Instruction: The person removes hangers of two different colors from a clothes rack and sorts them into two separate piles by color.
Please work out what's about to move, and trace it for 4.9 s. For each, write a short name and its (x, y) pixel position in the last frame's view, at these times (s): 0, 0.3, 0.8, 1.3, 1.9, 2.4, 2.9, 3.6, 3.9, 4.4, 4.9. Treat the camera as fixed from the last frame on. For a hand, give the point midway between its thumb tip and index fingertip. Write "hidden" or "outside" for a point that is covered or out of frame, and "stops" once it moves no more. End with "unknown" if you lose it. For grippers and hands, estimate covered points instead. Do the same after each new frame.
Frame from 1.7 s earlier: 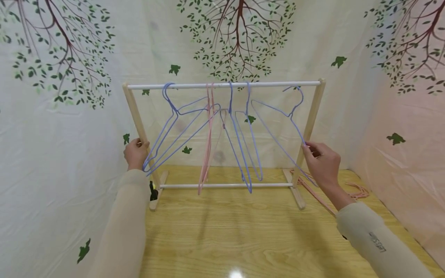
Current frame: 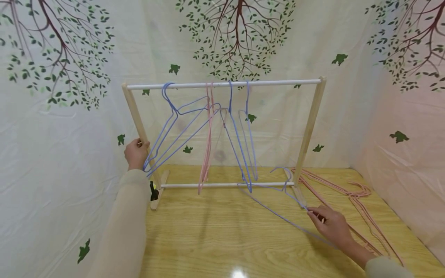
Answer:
light blue wire hanger: (287, 205) (287, 206) (279, 216) (280, 221) (279, 225) stops
light blue wire hanger: (248, 139) (248, 139) (248, 139) (248, 139) (248, 139) (248, 139) (248, 139) (250, 137) (250, 136) (251, 133) (263, 125)
right hand: (308, 213) (307, 210) (301, 215) (304, 222) (300, 212) (294, 180) (271, 141) (253, 133) (252, 135) (260, 134) (271, 131)

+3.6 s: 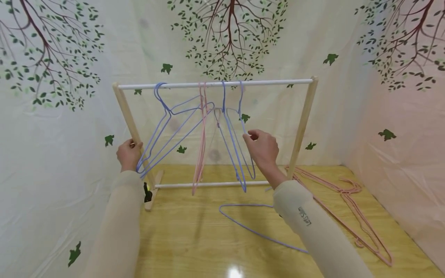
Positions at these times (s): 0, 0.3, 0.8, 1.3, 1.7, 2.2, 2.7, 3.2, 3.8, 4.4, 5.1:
light blue wire hanger: (243, 137) (243, 136) (245, 133) (256, 125) (262, 126) (278, 139) (286, 162) (290, 181) (282, 202) (271, 214) (272, 217)
right hand: (246, 133) (246, 135) (254, 134) (264, 131) (276, 133) (297, 145) (307, 166) (311, 185) (302, 204) (292, 214) (293, 215)

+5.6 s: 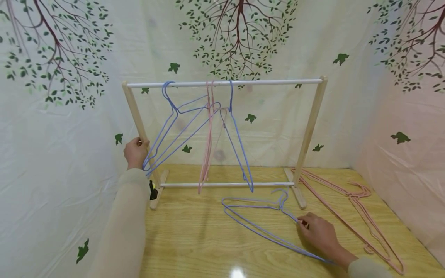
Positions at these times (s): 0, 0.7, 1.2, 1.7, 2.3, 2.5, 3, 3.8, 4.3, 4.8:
blue hanger with small hooks: (237, 141) (237, 141) (237, 141) (237, 141) (237, 141) (237, 141) (238, 140) (245, 137) (255, 136) (267, 134)
right hand: (298, 222) (295, 203) (288, 174) (273, 142) (247, 133) (239, 134) (239, 134) (251, 132) (264, 131) (278, 129)

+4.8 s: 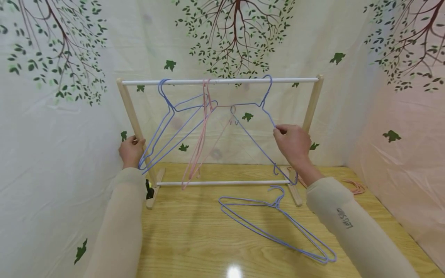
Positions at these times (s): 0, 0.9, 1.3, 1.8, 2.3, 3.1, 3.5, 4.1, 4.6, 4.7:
blue hanger with small hooks: (264, 132) (283, 133) (287, 127) (292, 140) (293, 164) (279, 196) (273, 214) (277, 219) (278, 225) (278, 227)
right hand: (276, 127) (303, 129) (308, 131) (320, 148) (322, 172) (310, 202) (303, 216) (302, 215) (300, 221) (300, 220)

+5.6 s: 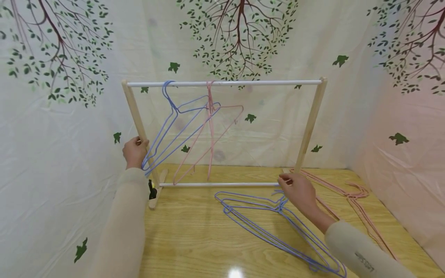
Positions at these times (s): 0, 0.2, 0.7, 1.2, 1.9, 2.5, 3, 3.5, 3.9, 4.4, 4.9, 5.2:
pink hanger with small hooks: (209, 132) (209, 132) (209, 132) (209, 132) (212, 131) (224, 134) (240, 136) (243, 129) (255, 126) (270, 126) (284, 134) (295, 141)
right hand: (279, 177) (262, 165) (227, 138) (205, 134) (205, 136) (221, 141) (240, 143) (268, 136) (281, 133) (299, 139) (313, 151) (323, 161)

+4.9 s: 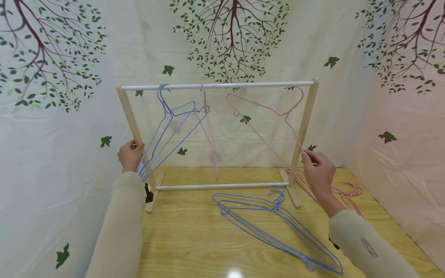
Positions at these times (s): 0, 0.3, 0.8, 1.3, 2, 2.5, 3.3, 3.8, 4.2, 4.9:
pink hanger with small hooks: (277, 135) (288, 142) (306, 150) (331, 160) (375, 168) (362, 171) (337, 200) (341, 208) stops
right hand: (304, 151) (314, 161) (331, 172) (358, 185) (399, 195) (388, 197) (361, 208) (366, 208) (352, 195) (252, 147)

